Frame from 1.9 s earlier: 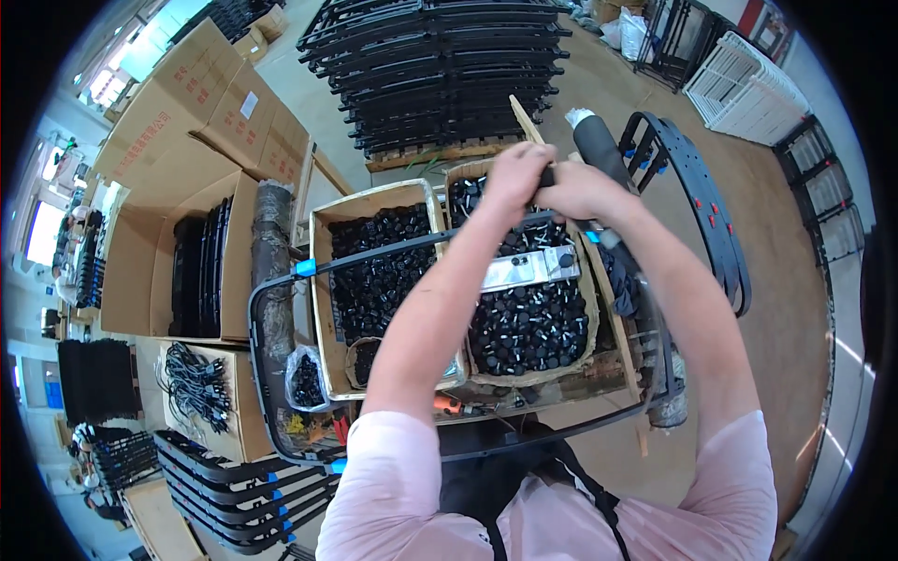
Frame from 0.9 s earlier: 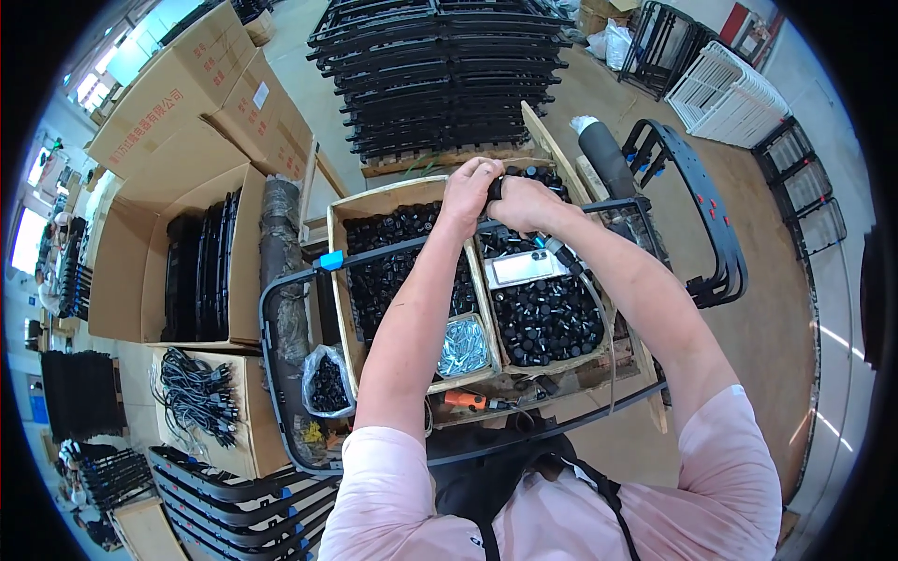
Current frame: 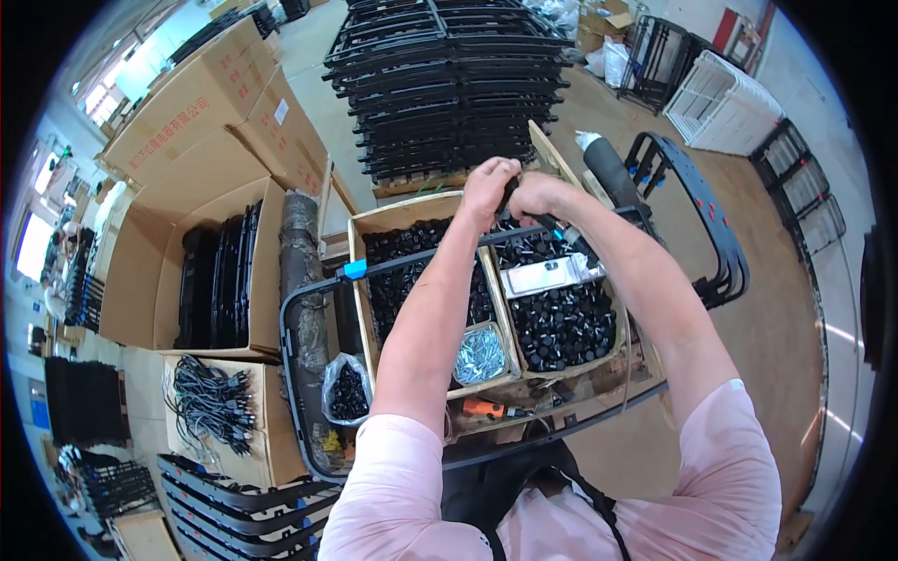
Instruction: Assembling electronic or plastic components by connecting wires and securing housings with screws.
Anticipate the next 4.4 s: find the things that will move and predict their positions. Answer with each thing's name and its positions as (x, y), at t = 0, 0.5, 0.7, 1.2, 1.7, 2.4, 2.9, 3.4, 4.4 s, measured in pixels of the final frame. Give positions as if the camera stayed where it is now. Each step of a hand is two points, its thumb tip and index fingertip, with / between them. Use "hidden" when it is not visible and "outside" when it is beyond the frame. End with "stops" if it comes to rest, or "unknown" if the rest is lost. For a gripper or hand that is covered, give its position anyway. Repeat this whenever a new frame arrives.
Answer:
black pneumatic drill: (511, 192) (585, 352) (590, 417) (583, 446) (579, 446) (586, 442) (554, 418) (389, 360) (379, 341)
left hand: (519, 163)/(524, 170) (593, 320)/(596, 324) (600, 392)/(601, 394) (592, 426)/(592, 422) (586, 428)/(586, 425) (596, 427)/(595, 425) (553, 411)/(542, 414) (383, 332)/(385, 343) (372, 313)/(363, 328)
right hand: (525, 217)/(522, 217) (591, 373)/(606, 370) (597, 436)/(611, 427) (591, 462)/(601, 454) (583, 463)/(591, 450) (588, 464)/(594, 450) (550, 444)/(555, 408) (411, 381)/(395, 346) (391, 361)/(386, 324)

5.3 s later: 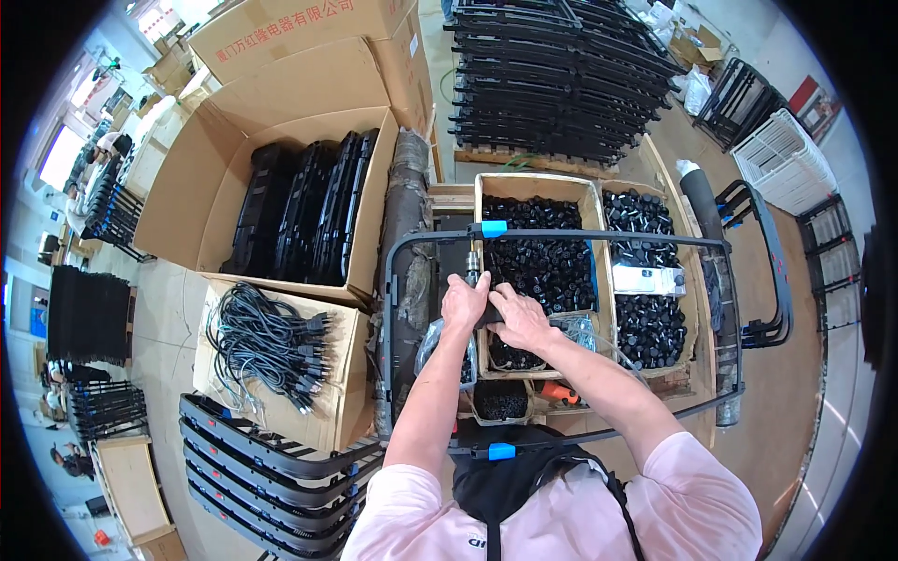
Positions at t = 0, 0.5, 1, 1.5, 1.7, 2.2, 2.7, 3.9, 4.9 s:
black pneumatic drill: (484, 304) (482, 310) (497, 315) (502, 312) (501, 312) (504, 307) (503, 301) (503, 309) (494, 511)
left hand: (488, 274)/(459, 285) (488, 283)/(460, 292) (502, 288)/(474, 299) (507, 285)/(479, 294) (506, 284)/(479, 293) (507, 282)/(477, 288) (508, 275)/(477, 279) (507, 287)/(478, 289) (495, 496)/(488, 496)
right hand: (492, 326)/(493, 299) (494, 334)/(493, 306) (511, 340)/(516, 306) (517, 335)/(522, 302) (517, 334)/(522, 301) (517, 329)/(521, 291) (516, 323)/(518, 286) (514, 334)/(511, 304) (510, 526)/(505, 499)

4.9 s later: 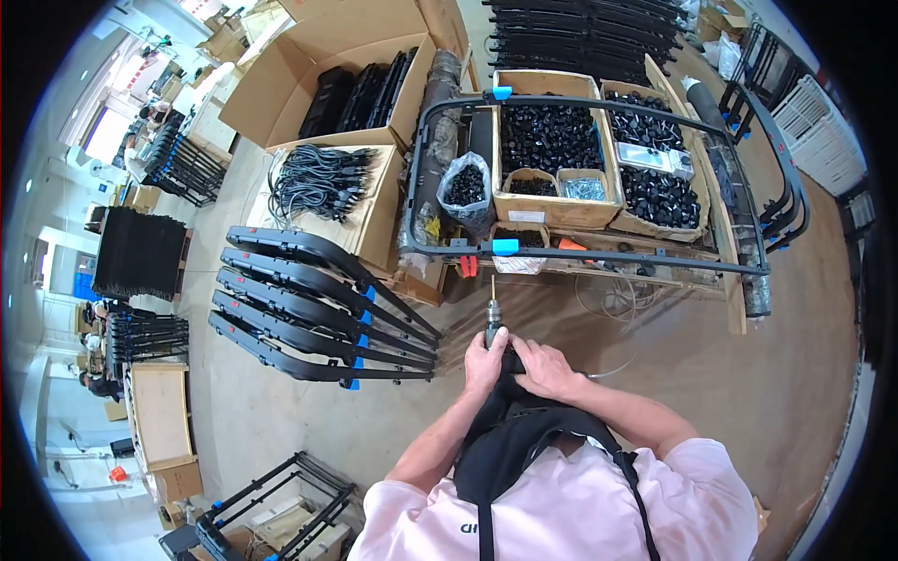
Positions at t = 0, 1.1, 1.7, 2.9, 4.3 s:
black pneumatic drill: (504, 353) (490, 325) (488, 324) (507, 333) (510, 325)
left hand: (504, 330)/(499, 339) (494, 297)/(489, 309) (494, 295)/(489, 307) (511, 306)/(504, 318) (516, 295)/(507, 305)
right hand: (520, 377)/(516, 337) (510, 348)/(512, 303) (507, 346)/(505, 323) (521, 356)/(528, 319) (529, 345)/(527, 323)

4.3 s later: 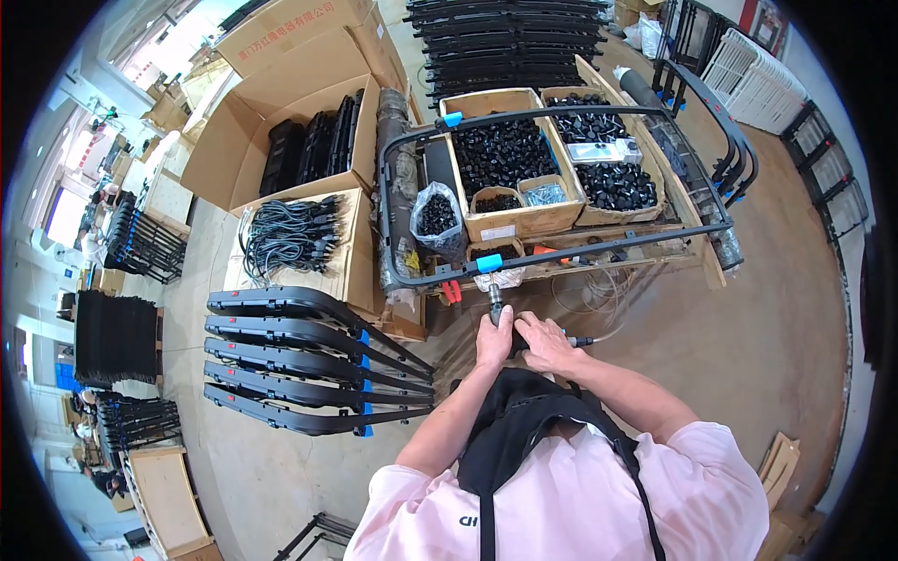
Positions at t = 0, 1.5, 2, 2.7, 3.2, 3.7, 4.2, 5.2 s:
black pneumatic drill: (511, 335) (649, 278) (637, 264) (651, 245) (662, 228) stops
black threaded knob: hidden hidden (602, 209) (640, 112) (650, 108) stops
black threaded knob: hidden hidden hidden (625, 213) (679, 205) (708, 221) (727, 235) (725, 235)
left hand: (507, 308)/(499, 321) (613, 209)/(610, 210) (607, 212)/(598, 210) (645, 117)/(642, 112) (653, 111)/(654, 106) stops
right hand: (531, 352)/(524, 332) (653, 283)/(661, 267) (650, 265)/(654, 255) (629, 225)/(629, 222) (682, 211)/(678, 206) (708, 227)/(708, 219) (727, 240)/(729, 234) (724, 231)/(731, 240)

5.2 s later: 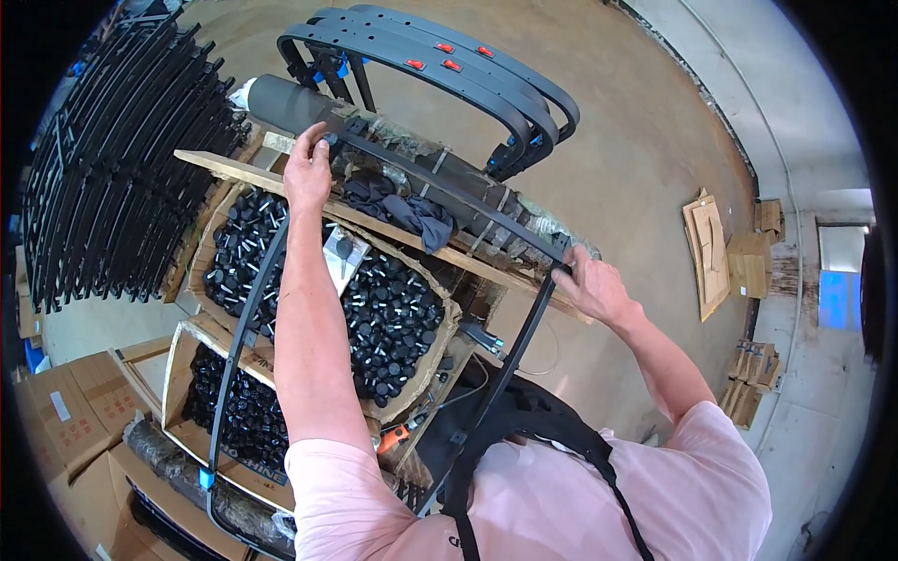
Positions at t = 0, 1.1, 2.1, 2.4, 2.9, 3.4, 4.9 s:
left hand: (330, 138)/(325, 126) (341, 138)/(330, 126) (339, 142)/(329, 127) (341, 145)/(334, 127) (344, 146)/(330, 118) (353, 140)/(301, 127) (354, 140)/(328, 142)
right hand: (561, 271)/(574, 264) (588, 278)/(586, 268) (585, 277)/(586, 270) (583, 278)/(585, 264) (577, 284)/(586, 269) (560, 260)/(583, 277) (556, 277)/(574, 267)

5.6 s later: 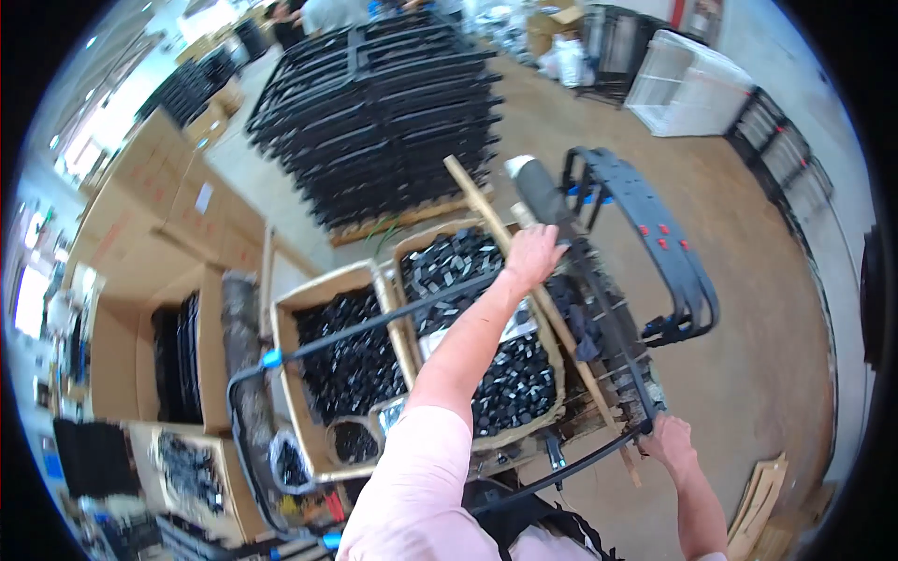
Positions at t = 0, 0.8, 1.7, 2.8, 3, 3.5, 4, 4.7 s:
coiled black power cable: hidden (196, 481) (171, 438) (73, 471) (83, 476) (352, 515) (439, 522) outside
left hand: (563, 250)/(553, 236) (227, 458)/(228, 456) (182, 424)/(182, 436) (88, 473)/(90, 469) (104, 469)/(110, 464) (375, 495)/(380, 499) (434, 509)/(439, 522) (408, 559)/outside
right hand: (644, 435)/(658, 431) (662, 398)/(677, 398) (660, 403)/(675, 402) (494, 472)/(505, 458) (434, 475)/(441, 460) (394, 425)/(363, 417) (465, 374)/(449, 397) (404, 327)/(396, 348)

